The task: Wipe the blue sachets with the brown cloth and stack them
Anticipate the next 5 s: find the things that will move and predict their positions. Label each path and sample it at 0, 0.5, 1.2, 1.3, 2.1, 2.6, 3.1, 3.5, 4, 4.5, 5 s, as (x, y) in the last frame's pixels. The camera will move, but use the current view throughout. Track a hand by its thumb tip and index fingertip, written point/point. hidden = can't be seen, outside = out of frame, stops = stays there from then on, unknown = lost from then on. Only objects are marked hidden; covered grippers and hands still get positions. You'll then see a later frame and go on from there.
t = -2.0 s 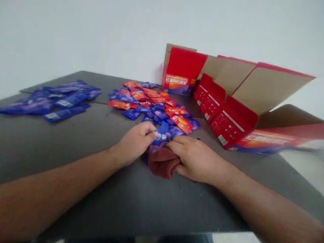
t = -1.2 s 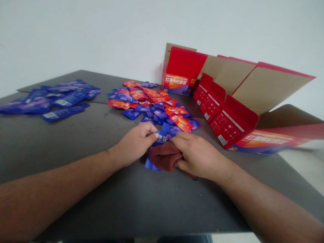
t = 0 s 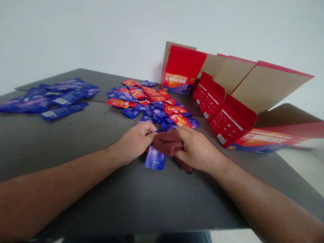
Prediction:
blue sachet: (156, 154) (157, 153) (144, 158) (141, 161) (160, 150) (160, 151) (157, 154) (155, 155) (158, 151) stops
brown cloth: (169, 143) (171, 140) (182, 145) (180, 151) (182, 141) (182, 142) (171, 141) (169, 144) (173, 137) (171, 142) (172, 139)
left hand: (158, 133)/(156, 137) (159, 135)/(156, 137) (165, 137)/(160, 150) (166, 143)/(159, 156) (161, 136)/(158, 143) (160, 137)/(156, 142) (157, 138)/(154, 142) stops
right hand: (176, 147)/(174, 143) (179, 143)/(176, 136) (181, 150)/(170, 134) (174, 161)/(164, 143) (176, 135)/(173, 134) (176, 136)/(172, 135) (177, 144)/(178, 141) (176, 146)/(177, 144) (179, 142)/(179, 139) stops

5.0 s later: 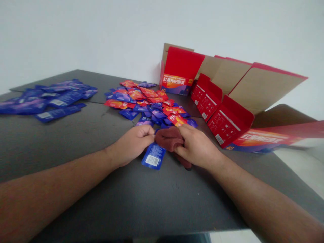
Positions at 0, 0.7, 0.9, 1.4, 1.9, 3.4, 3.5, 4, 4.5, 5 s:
blue sachet: (155, 153) (154, 154) (152, 157) (153, 155) (153, 156) (151, 155) (156, 142) (153, 152) (158, 138) (158, 137)
brown cloth: (170, 140) (169, 142) (166, 148) (168, 144) (167, 145) (164, 151) (161, 161) (166, 148) (164, 154) (164, 153)
right hand: (177, 144)/(175, 140) (177, 146)/(176, 143) (177, 150)/(175, 146) (177, 148)/(176, 144) (176, 150)/(175, 146) (173, 154)/(172, 150) (171, 159)/(169, 154) (175, 152)/(173, 147) (174, 155)/(172, 150) (174, 155)/(171, 149)

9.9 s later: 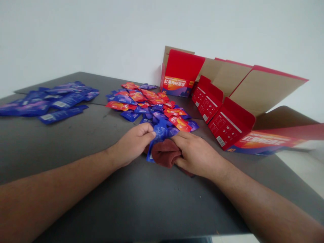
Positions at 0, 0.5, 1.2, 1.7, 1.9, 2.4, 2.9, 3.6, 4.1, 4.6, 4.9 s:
blue sachet: (157, 138) (157, 139) (159, 141) (157, 140) (159, 140) (157, 139) (159, 140) (159, 141) (157, 140) (159, 139) (155, 153)
brown cloth: (167, 153) (167, 149) (163, 160) (167, 149) (163, 158) (167, 150) (164, 159) (163, 161) (166, 151) (165, 154) (167, 148)

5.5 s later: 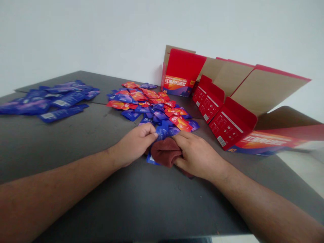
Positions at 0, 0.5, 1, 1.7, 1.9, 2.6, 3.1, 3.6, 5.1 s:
blue sachet: (158, 139) (156, 153) (159, 141) (157, 144) (157, 145) (159, 141) (156, 156) (155, 152) (155, 153)
brown cloth: (166, 152) (168, 147) (162, 161) (163, 157) (165, 152) (163, 160) (167, 148) (164, 152) (166, 152)

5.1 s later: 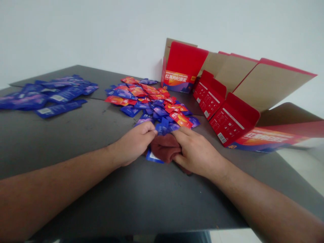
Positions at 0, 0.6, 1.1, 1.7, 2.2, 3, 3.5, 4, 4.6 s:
blue sachet: (155, 148) (155, 149) (156, 151) (160, 138) (157, 151) (160, 147) (159, 151) (159, 149) (161, 139)
brown cloth: (166, 148) (166, 148) (168, 144) (163, 157) (169, 142) (177, 133) (175, 136) (175, 135) (164, 157)
right hand: (175, 151)/(173, 146) (175, 153)/(172, 146) (176, 150)/(175, 145) (173, 156)/(170, 151) (177, 148)/(175, 142) (182, 138)/(178, 130) (181, 139)/(173, 129) (181, 141)/(175, 134) (175, 157)/(171, 151)

